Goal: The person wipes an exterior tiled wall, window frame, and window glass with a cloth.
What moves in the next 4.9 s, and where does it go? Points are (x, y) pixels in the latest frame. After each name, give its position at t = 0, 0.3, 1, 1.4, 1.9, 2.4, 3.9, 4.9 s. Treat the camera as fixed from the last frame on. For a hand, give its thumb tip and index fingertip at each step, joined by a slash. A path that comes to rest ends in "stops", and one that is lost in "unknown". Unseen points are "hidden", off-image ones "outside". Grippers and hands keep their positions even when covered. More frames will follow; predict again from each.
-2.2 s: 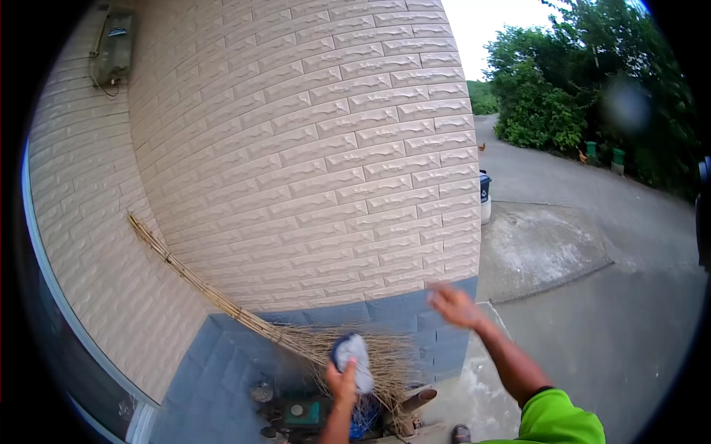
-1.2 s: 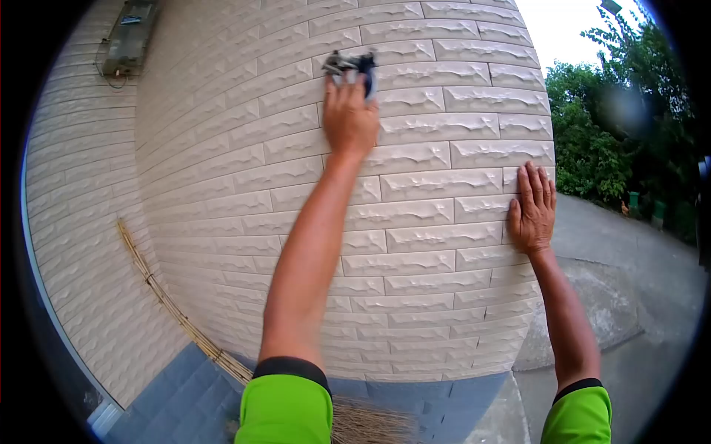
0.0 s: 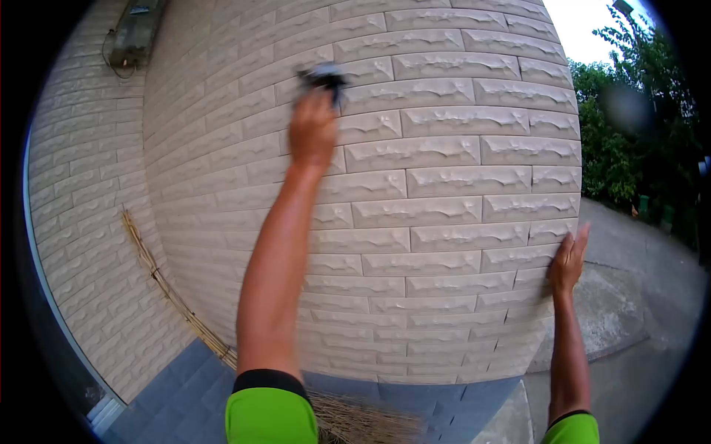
grey and navy cloth: (323, 81) (327, 59) (561, 60) (502, 24) (322, 30) (356, 17) (291, 102) (331, 205)
left hand: (328, 104)/(326, 90) (346, 74)/(335, 66) (565, 76)/(563, 64) (499, 40)/(499, 34) (325, 41)/(327, 30) (368, 31)/(358, 18) (307, 123)/(299, 106) (347, 220)/(341, 204)
right hand: (570, 234)/(579, 220) (569, 243)/(565, 249) stops

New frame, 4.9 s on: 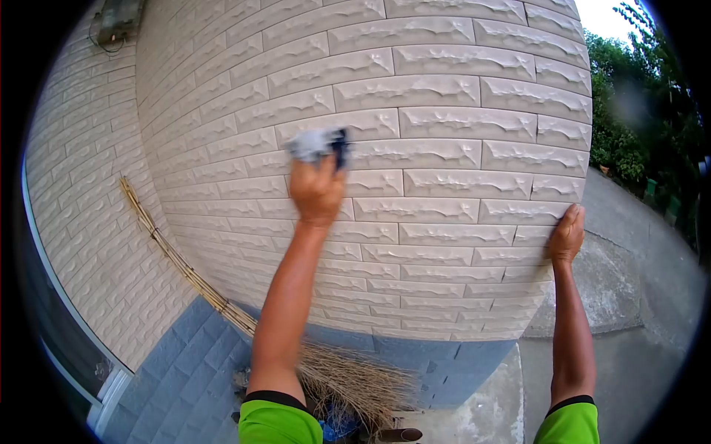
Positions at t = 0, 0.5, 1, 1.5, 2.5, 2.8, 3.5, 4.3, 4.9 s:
grey and navy cloth: (320, 148) (248, 81) outside (584, 150) outside outside (391, 213) (354, 273) (286, 211)
left hand: (337, 162)/(330, 146) (268, 79)/(261, 85) (490, 6)/outside (588, 174)/(588, 168) outside (293, 9)/outside (385, 232)/(393, 214) (376, 281)/(365, 269) (303, 214)/(293, 212)

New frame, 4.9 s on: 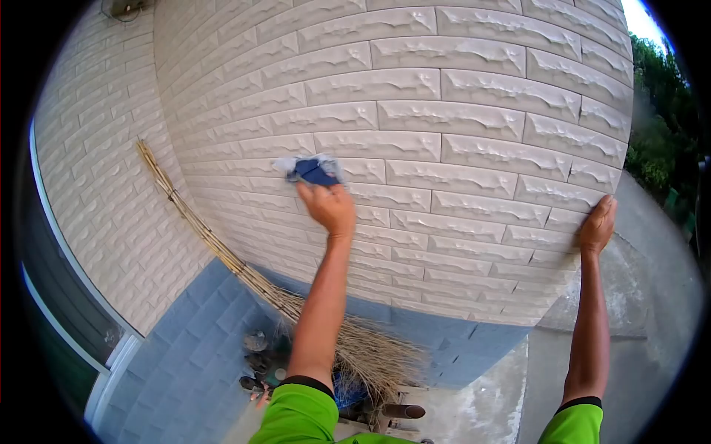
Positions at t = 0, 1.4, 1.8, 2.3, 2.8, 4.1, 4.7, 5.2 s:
grey and navy cloth: (312, 171) (261, 58) outside outside (293, 129) (440, 277) (490, 300) (435, 160)
left hand: (330, 175)/(320, 173) (264, 64)/(253, 58) outside outside (308, 127)/(288, 117) (450, 275)/(443, 270) (336, 196)/(330, 157) (340, 77)/(311, 47)
right hand: (607, 195)/(601, 201) (607, 196)/(603, 198) (609, 195)/(604, 199) (610, 196)/(601, 200) (608, 193)/(601, 201) (586, 220)/(603, 211) (505, 301)/(511, 286) (424, 180)/(424, 150)

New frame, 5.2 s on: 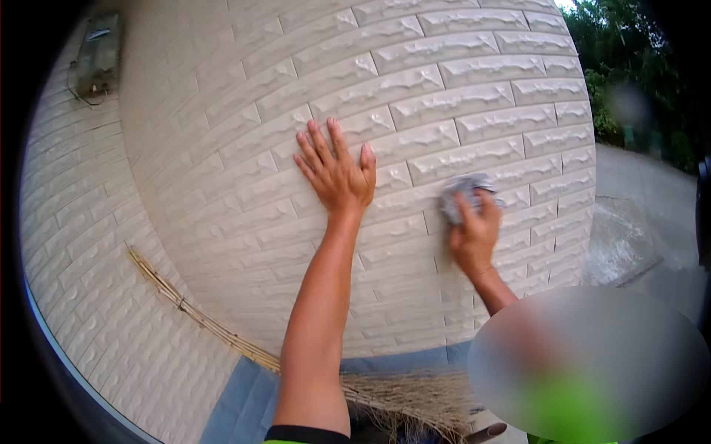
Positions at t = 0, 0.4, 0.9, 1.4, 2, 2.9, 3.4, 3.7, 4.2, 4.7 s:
grey and navy cloth: (469, 196) (439, 82) (466, 164) (560, 106) (584, 210) (533, 283) (560, 297) (461, 334) (375, 395) outside
left hand: (365, 144)/(332, 117) (362, 146)/(331, 117) (359, 145)/(328, 118) (361, 144)/(333, 118) (365, 143)/(338, 118) (366, 145)/(338, 119) (367, 146)/(340, 122) (368, 148)/(337, 121) (383, 404)/(383, 395) outside
right hand: (463, 217)/(459, 191) (456, 97)/(438, 81) (479, 176)/(461, 156) (566, 122)/(566, 98) (582, 223)/(591, 200) (528, 293)/(542, 278) (556, 301)/(569, 295) (456, 337)/(473, 330) (378, 414)/(372, 384) outside

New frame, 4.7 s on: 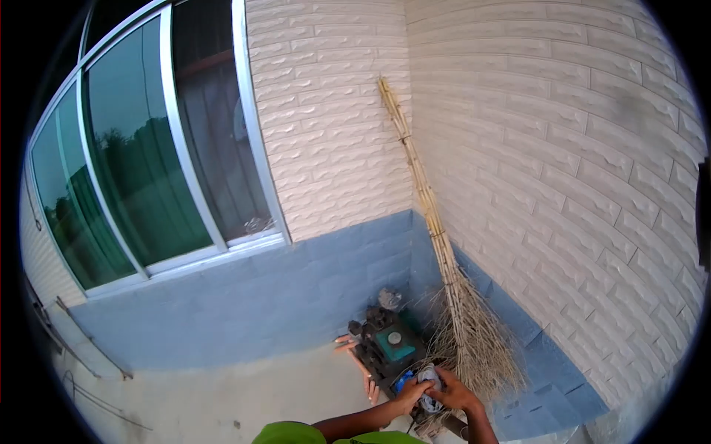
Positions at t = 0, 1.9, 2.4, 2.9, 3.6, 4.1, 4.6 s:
grey and navy cloth: (430, 386) hidden hidden (331, 103) (283, 104) (301, 144) (311, 166)

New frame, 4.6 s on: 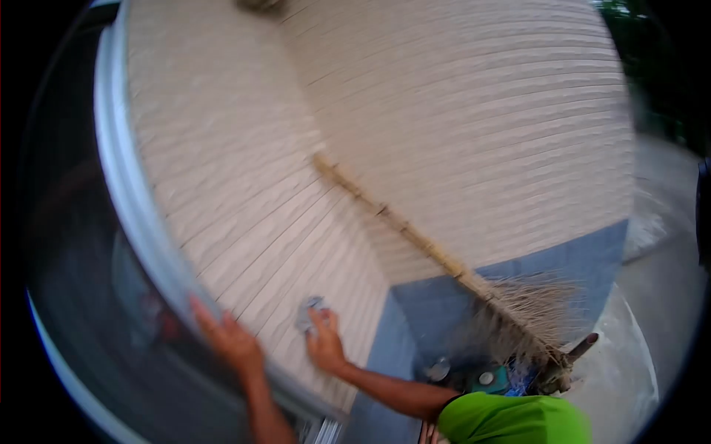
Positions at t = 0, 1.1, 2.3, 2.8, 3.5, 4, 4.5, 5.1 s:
grey and navy cloth: (310, 314) (307, 247) (276, 249) (313, 333) (334, 298) (342, 289) (372, 276) (367, 365)
left hand: (224, 309)/(194, 295) (339, 421)/(330, 417) (412, 420)/(403, 416) (415, 419)/(405, 415) (414, 427)/(404, 423) (417, 428)/(409, 425) (428, 418)/(420, 416) outside
right hand: (309, 330)/(310, 307) (318, 257)/(303, 239) (283, 249)/(275, 225) (317, 329)/(307, 315) (332, 293)/(335, 279) (334, 290)/(339, 268) (369, 275)/(372, 265) (354, 361)/(357, 354)

